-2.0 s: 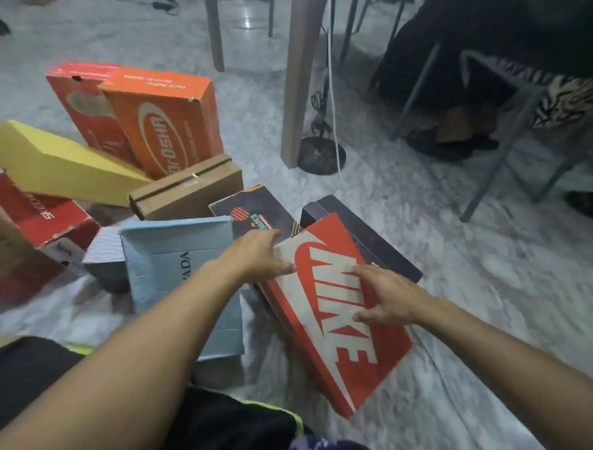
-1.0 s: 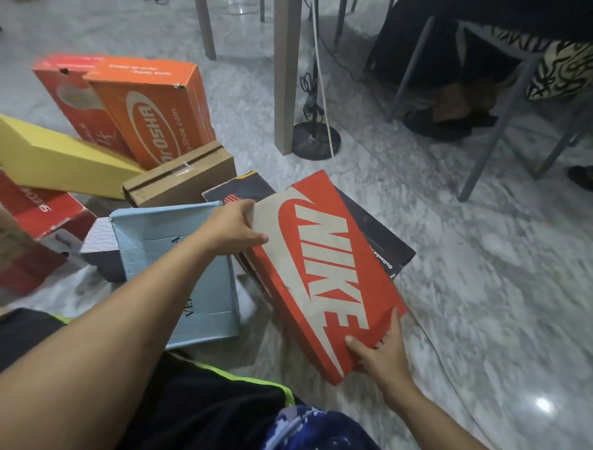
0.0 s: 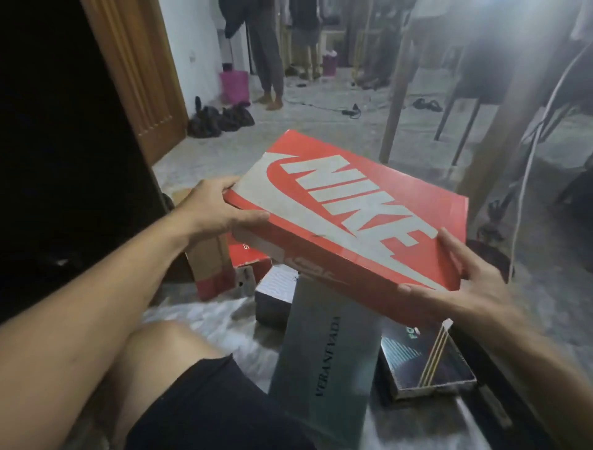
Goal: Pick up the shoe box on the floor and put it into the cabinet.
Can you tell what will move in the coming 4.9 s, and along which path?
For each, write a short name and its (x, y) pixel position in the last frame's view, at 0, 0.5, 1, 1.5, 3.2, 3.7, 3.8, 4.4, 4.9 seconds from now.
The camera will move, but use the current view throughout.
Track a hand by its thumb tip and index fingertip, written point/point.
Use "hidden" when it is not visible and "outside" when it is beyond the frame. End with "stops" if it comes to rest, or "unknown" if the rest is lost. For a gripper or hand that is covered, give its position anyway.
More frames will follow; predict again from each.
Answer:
red Nike shoe box: (347, 221) (108, 218) outside outside outside outside stops
left hand: (271, 215)/(263, 187) (119, 240)/(104, 211) outside outside outside (85, 274)/(51, 251) (131, 262)/(101, 236) (314, 296)/(297, 276) (392, 317)/(385, 283)
right hand: (397, 296)/(430, 225) (261, 256)/(282, 192) (118, 285)/(129, 229) (38, 291)/(38, 260) (7, 299)/(3, 282) (129, 255)/(123, 224) (175, 249)/(169, 220) (369, 287)/(371, 269) (435, 345)/(449, 338)

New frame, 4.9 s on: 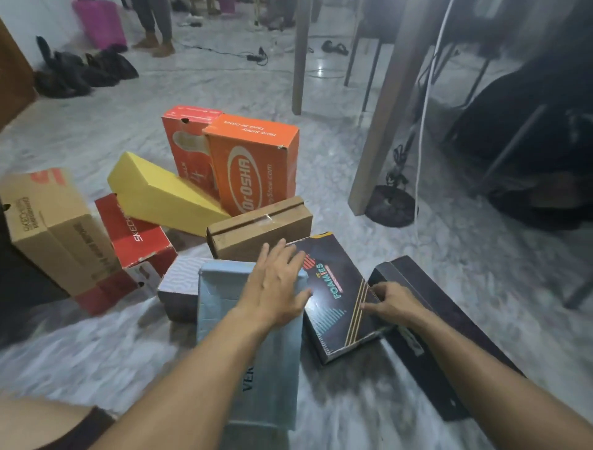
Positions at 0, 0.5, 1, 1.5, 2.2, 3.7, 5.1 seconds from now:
black Onitsuka Tiger shoe box: (437, 334) (438, 328) (450, 317) (405, 291) (402, 281) (51, 169) outside
left hand: (311, 294)/(301, 257) (368, 303)/(358, 278) (374, 284)/(360, 261) (357, 243)/(347, 229) (346, 263)/(336, 232) outside unknown
right hand: (358, 305)/(370, 293) (423, 342)/(448, 307) (448, 340)/(462, 294) (416, 301)/(420, 258) (452, 281)/(488, 294) (180, 167)/(220, 150) outside

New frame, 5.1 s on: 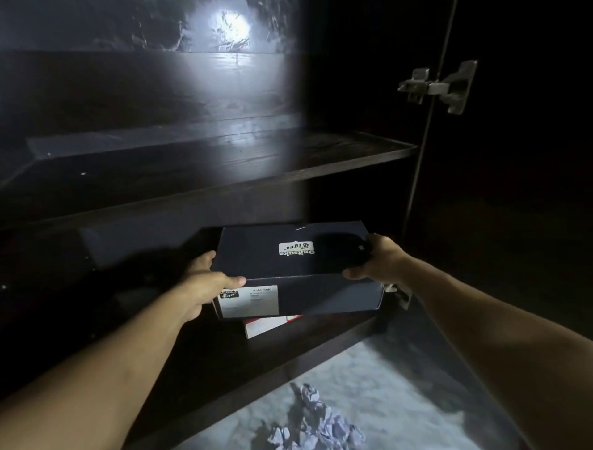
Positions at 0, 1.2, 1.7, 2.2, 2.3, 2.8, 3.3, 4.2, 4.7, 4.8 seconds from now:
black Onitsuka Tiger shoe box: (298, 267) (285, 252) (283, 269) stops
left hand: (244, 286)/(216, 255) (255, 264)/(228, 246) (430, 362)/(388, 329) unknown
right hand: (344, 278)/(353, 247) (341, 244)/(341, 238) (486, 333)/(482, 314) unknown

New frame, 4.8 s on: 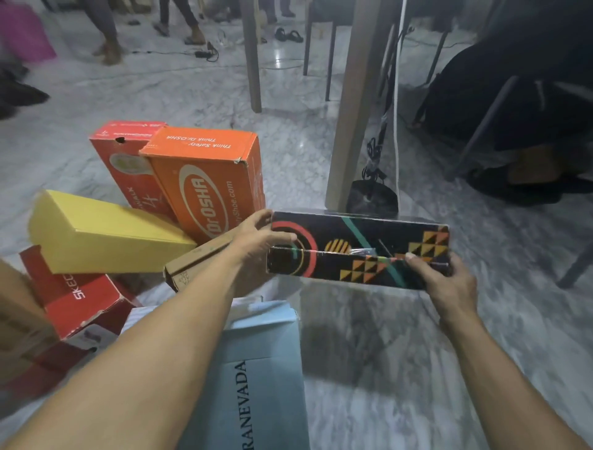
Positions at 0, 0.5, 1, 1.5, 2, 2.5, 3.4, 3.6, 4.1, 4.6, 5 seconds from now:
black patterned Foamies shoe box: (359, 251) (289, 176) (117, 143) outside hidden hidden hidden hidden hidden hidden hidden
left hand: (298, 239)/(284, 216) (212, 181)/(195, 146) outside outside unknown
right hand: (406, 255)/(419, 252) (373, 170)/(387, 118) (225, 127)/(258, 111) (2, 223)/outside outside unknown

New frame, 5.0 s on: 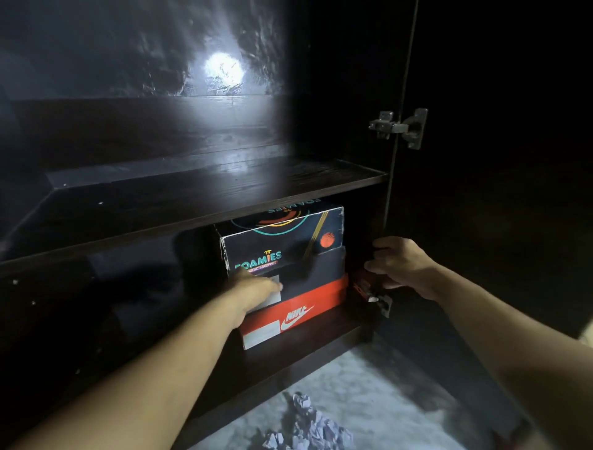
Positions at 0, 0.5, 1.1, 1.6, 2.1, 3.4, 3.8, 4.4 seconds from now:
light blue Veranevada shoe box: hidden hidden hidden hidden hidden (523, 346) (443, 216) (412, 141)
left hand: (283, 287)/(265, 277) outside/(532, 424) unknown
right hand: (366, 268)/(371, 248) outside unknown

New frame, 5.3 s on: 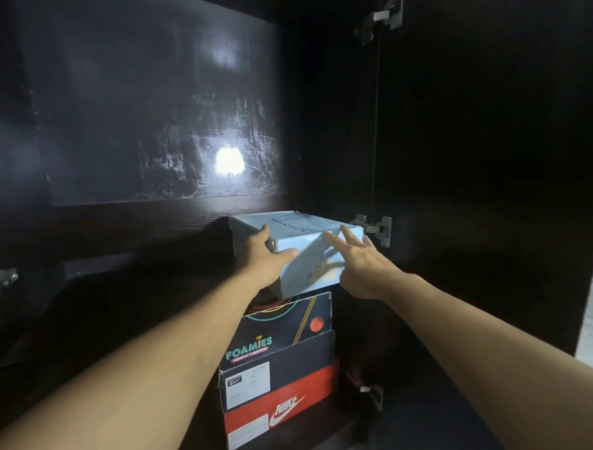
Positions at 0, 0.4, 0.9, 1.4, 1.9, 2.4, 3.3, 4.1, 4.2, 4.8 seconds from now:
left hand: (296, 247)/(263, 221) (292, 242)/(265, 217) (306, 268)/(266, 226) outside/(511, 446) outside outside outside outside outside/(471, 422) (330, 303)/(302, 254)
right hand: (351, 271)/(325, 228) (340, 265)/(319, 223) (360, 284)/(353, 246) outside unknown

